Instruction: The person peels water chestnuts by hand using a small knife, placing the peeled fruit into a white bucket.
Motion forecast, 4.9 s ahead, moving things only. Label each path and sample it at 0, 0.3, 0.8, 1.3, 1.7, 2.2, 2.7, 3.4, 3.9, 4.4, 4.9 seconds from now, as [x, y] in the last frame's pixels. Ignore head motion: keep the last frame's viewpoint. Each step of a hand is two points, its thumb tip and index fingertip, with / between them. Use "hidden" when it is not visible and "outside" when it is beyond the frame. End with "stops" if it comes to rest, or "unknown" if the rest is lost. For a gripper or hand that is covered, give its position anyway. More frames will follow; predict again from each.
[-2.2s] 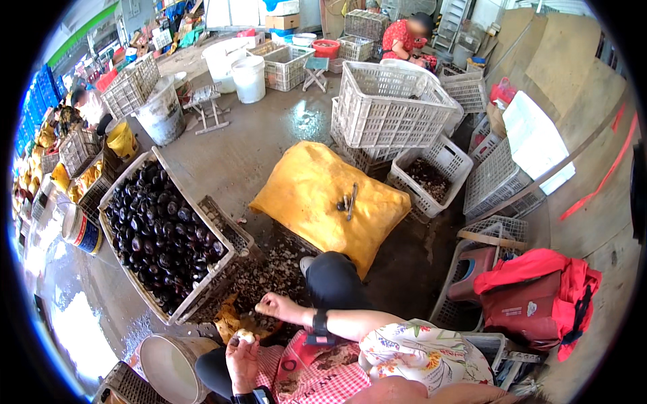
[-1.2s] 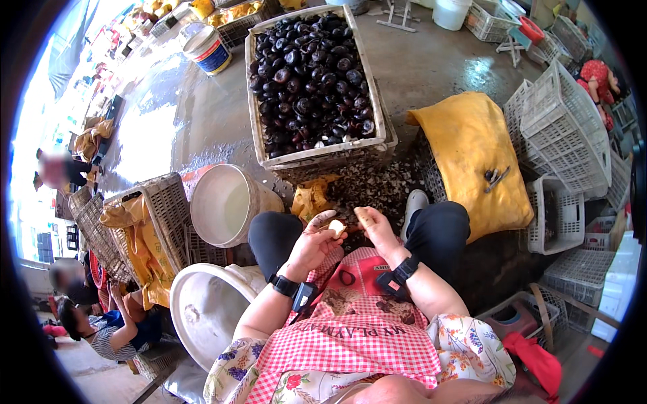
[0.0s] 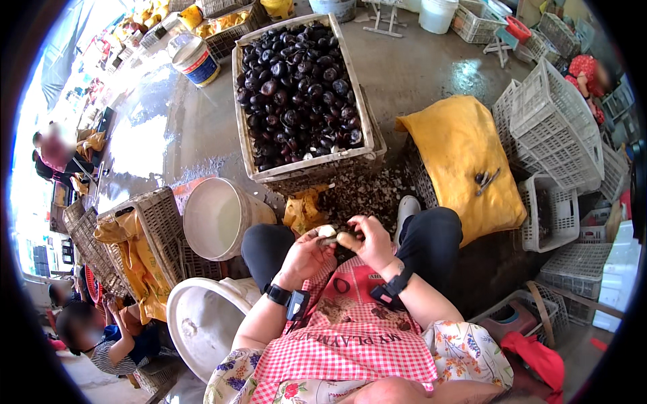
small peeling knife: [335, 239] [339, 232] [337, 240] [349, 220] [339, 239] [348, 228] [353, 215] [350, 225] [342, 231] [339, 234] [351, 218]
water chestnut: [327, 232] [331, 242] [334, 240] [332, 242] [333, 241] [332, 245] [332, 242] stops
left hand: [321, 234]/[327, 227] [328, 241]/[333, 234] [333, 240]/[337, 230] [329, 241]/[331, 228] [329, 240]/[336, 232] [335, 246]/[336, 237] [337, 245]/[336, 237] [331, 242]/[331, 229] [326, 238]/[327, 229] [328, 239]/[332, 228] [332, 241]/[334, 230]
right hand: [345, 234]/[357, 221] [347, 226]/[361, 218] [348, 233]/[356, 225] [354, 228]/[363, 217] [346, 237]/[354, 225] [354, 232]/[364, 219] [363, 219]/[374, 212] [362, 223]/[368, 222] [350, 231]/[355, 223] [349, 234]/[357, 222] [356, 219]/[367, 215]

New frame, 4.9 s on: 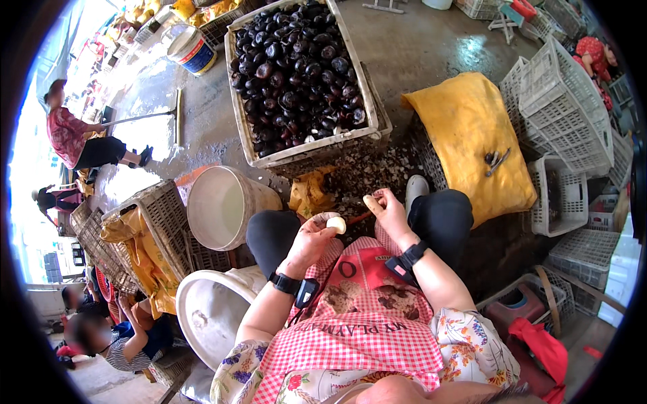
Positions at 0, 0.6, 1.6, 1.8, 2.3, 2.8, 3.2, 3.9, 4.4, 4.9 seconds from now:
small peeling knife: [355, 202] [350, 217] [338, 205] [343, 203] [341, 209] [350, 202] [349, 205] [342, 216] [345, 217] [345, 225]
water chestnut: hidden hidden [312, 191] [319, 201] [326, 209] [334, 220] [332, 222] [325, 216] [330, 220] [338, 220]
left hand: [335, 227]/[337, 216] [320, 166]/[320, 158] [317, 197]/[315, 181] [325, 207]/[321, 194] [336, 215]/[333, 204] [343, 228]/[338, 212] [339, 228]/[335, 213] [331, 227]/[324, 207] [336, 221]/[336, 217] [347, 231]/[343, 208]
right hand: [360, 203]/[371, 199] [358, 218]/[360, 224] [347, 205]/[347, 218] [351, 204]/[351, 218] [350, 207]/[352, 215] [355, 205]/[364, 200] [350, 203]/[360, 195] [352, 212]/[363, 204] [353, 208]/[344, 207] [347, 215]/[335, 218]

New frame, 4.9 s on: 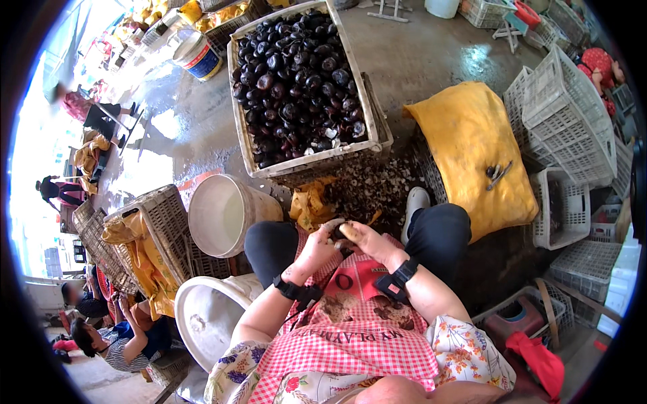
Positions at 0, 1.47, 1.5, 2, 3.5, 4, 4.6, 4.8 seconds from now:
small peeling knife: [344, 238] [344, 223] [358, 215] [355, 218] [347, 212] [345, 214] [331, 234] [349, 219]
water chestnut: [337, 232] [340, 222] [345, 219] [333, 228] [332, 230] [324, 223] [333, 227] [332, 227]
left hand: [346, 244]/[342, 221] [348, 229]/[348, 213] [348, 228]/[345, 211] [340, 238]/[338, 222] [339, 239]/[334, 225] [332, 233]/[328, 220] [332, 231]/[335, 219] [332, 227]/[335, 217]
right hand: [346, 228]/[334, 230] [364, 214]/[357, 219] [372, 206]/[362, 214] [364, 211]/[374, 213] [356, 212]/[371, 201] [356, 213]/[365, 209] [344, 228]/[356, 214] [358, 214]/[368, 209]

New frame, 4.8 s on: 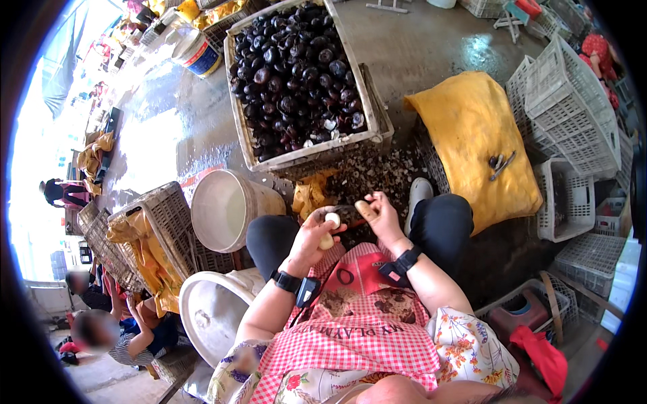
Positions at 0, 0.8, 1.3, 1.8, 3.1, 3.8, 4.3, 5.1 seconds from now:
small peeling knife: [349, 211] [353, 202] [334, 217] [343, 202] [360, 206] [350, 211] [340, 215] [341, 217]
right hand: [358, 206]/[369, 201] [359, 204]/[369, 199] [335, 227]/[343, 210] [352, 208]/[357, 201] [368, 201]/[372, 205] [357, 206]/[367, 200] [349, 211]/[363, 200] [348, 215]/[360, 203]

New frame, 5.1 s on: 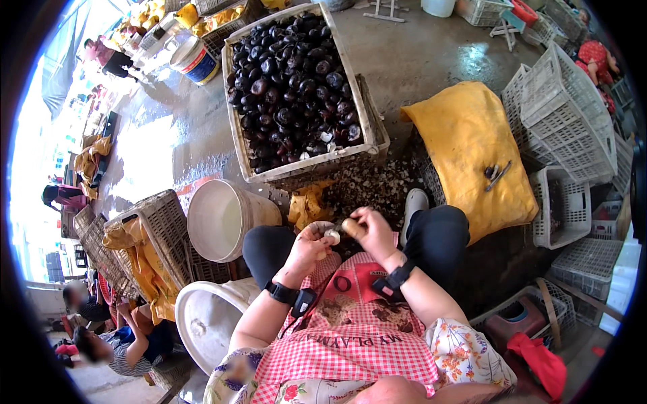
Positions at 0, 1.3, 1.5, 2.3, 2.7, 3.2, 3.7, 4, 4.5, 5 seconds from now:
small peeling knife: [339, 228] [355, 221] [350, 226] [349, 223] [348, 218] [350, 232] [344, 231] [343, 218] [327, 242] [348, 222]
water chestnut: hidden hidden hidden hidden [287, 143] [345, 228] [334, 226] [329, 232] [328, 234] [326, 238]
left hand: [332, 238]/[332, 227] [196, 245]/[195, 241] [194, 303]/[193, 300] [292, 128]/[285, 107] [294, 153]/[288, 131] [352, 241]/[347, 211] [342, 239]/[333, 215] [338, 244]/[330, 224] [340, 246]/[332, 226] [336, 249]/[328, 231]
right hand: [345, 226]/[357, 215] [365, 218]/[373, 221] [360, 223]/[368, 226] [358, 225]/[359, 230] [357, 212]/[352, 228] [351, 226]/[351, 225] [353, 227]/[359, 225] [353, 216]/[362, 211] [334, 238]/[344, 221] [355, 219]/[368, 213]

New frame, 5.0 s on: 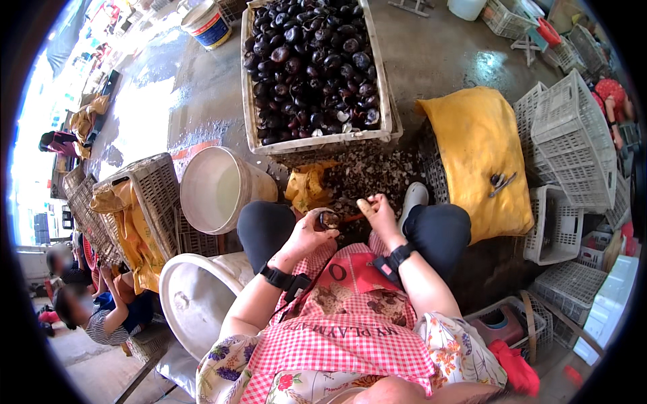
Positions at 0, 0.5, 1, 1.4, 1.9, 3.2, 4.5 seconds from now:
small peeling knife: [350, 206] [362, 204] [360, 206] [342, 201] [350, 199] [338, 209] [343, 227]
water chestnut: hidden hidden [316, 138] [333, 202] [330, 214] [328, 217] [336, 221]
left hand: [337, 233]/[331, 213] [320, 153]/[322, 140] [320, 147]/[316, 131] [333, 212]/[335, 194] [338, 225]/[339, 207] [335, 229]/[331, 212] [341, 225]/[342, 218]
right hand: [358, 204]/[371, 199] [369, 202]/[376, 211] [372, 204]/[370, 210] [351, 203]/[354, 205] [359, 202]/[368, 204] [345, 214]/[354, 202] [347, 213]/[339, 220]

